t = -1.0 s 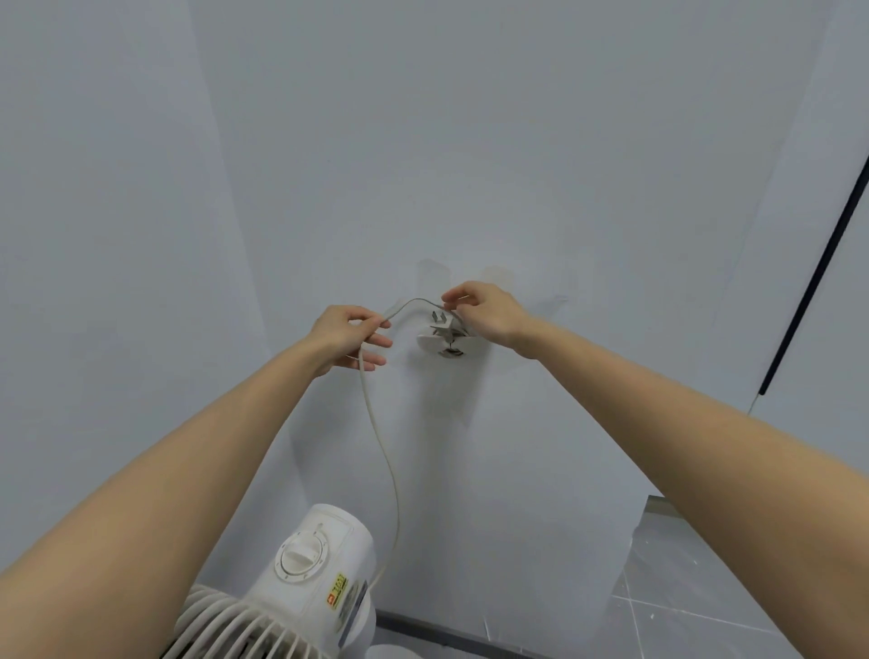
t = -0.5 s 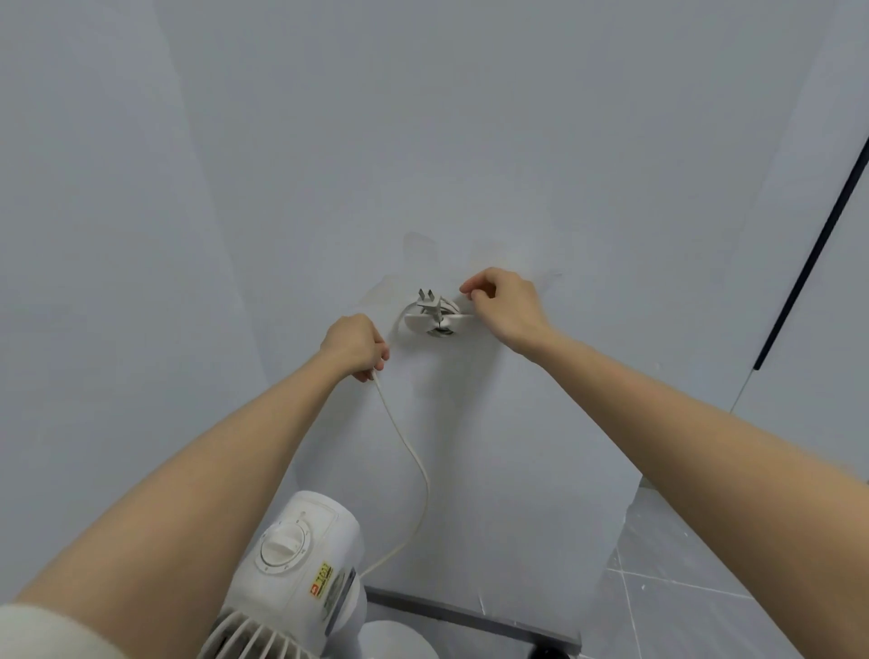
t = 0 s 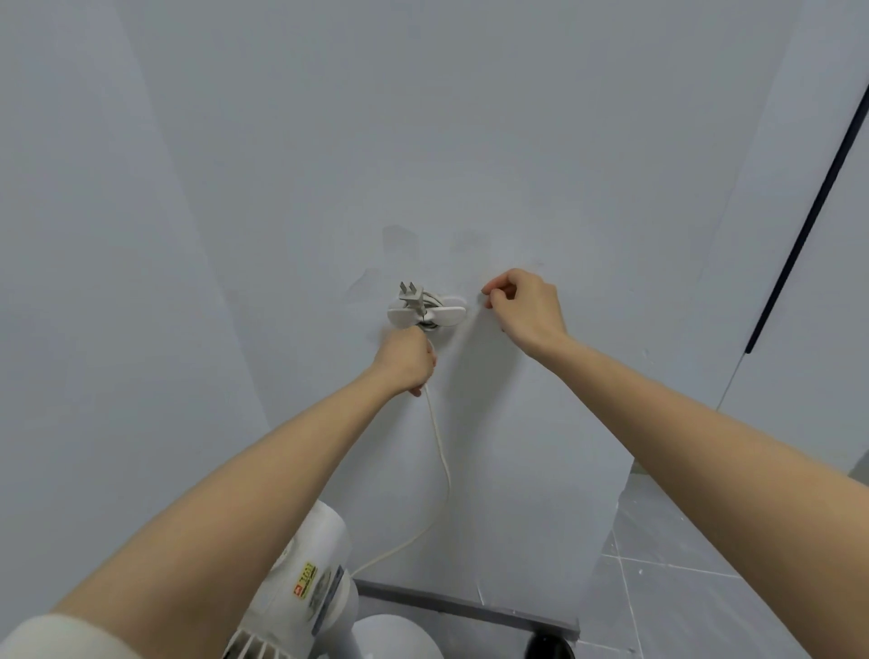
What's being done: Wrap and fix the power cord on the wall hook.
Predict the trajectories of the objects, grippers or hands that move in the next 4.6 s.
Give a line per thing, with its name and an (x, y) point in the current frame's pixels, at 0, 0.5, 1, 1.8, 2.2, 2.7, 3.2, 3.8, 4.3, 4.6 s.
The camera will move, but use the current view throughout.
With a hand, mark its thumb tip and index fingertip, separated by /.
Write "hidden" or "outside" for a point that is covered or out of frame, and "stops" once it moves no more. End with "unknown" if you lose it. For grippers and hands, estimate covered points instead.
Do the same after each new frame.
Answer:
white power cord with plug: (428, 391) (439, 409) (419, 382) (404, 395) (395, 361) (423, 362) (422, 356) (443, 382) (426, 376) (418, 382)
left hand: (417, 353)/(431, 368) (453, 376)/(462, 369) (447, 349)/(449, 355) (438, 349)/(439, 357) (392, 372)/(388, 399) (420, 369)/(416, 394) (420, 365)/(421, 389) (437, 398)/(439, 413) (420, 404)/(408, 405) (422, 412)/(409, 420)
right hand: (503, 293)/(482, 293) (511, 314)/(485, 315) (462, 343)/(448, 333) (454, 336)/(454, 341) (457, 337)/(452, 342) (451, 337)/(452, 342) (458, 334)/(464, 343) (494, 341)/(472, 335) (520, 353)/(498, 349) (514, 361)/(493, 357)

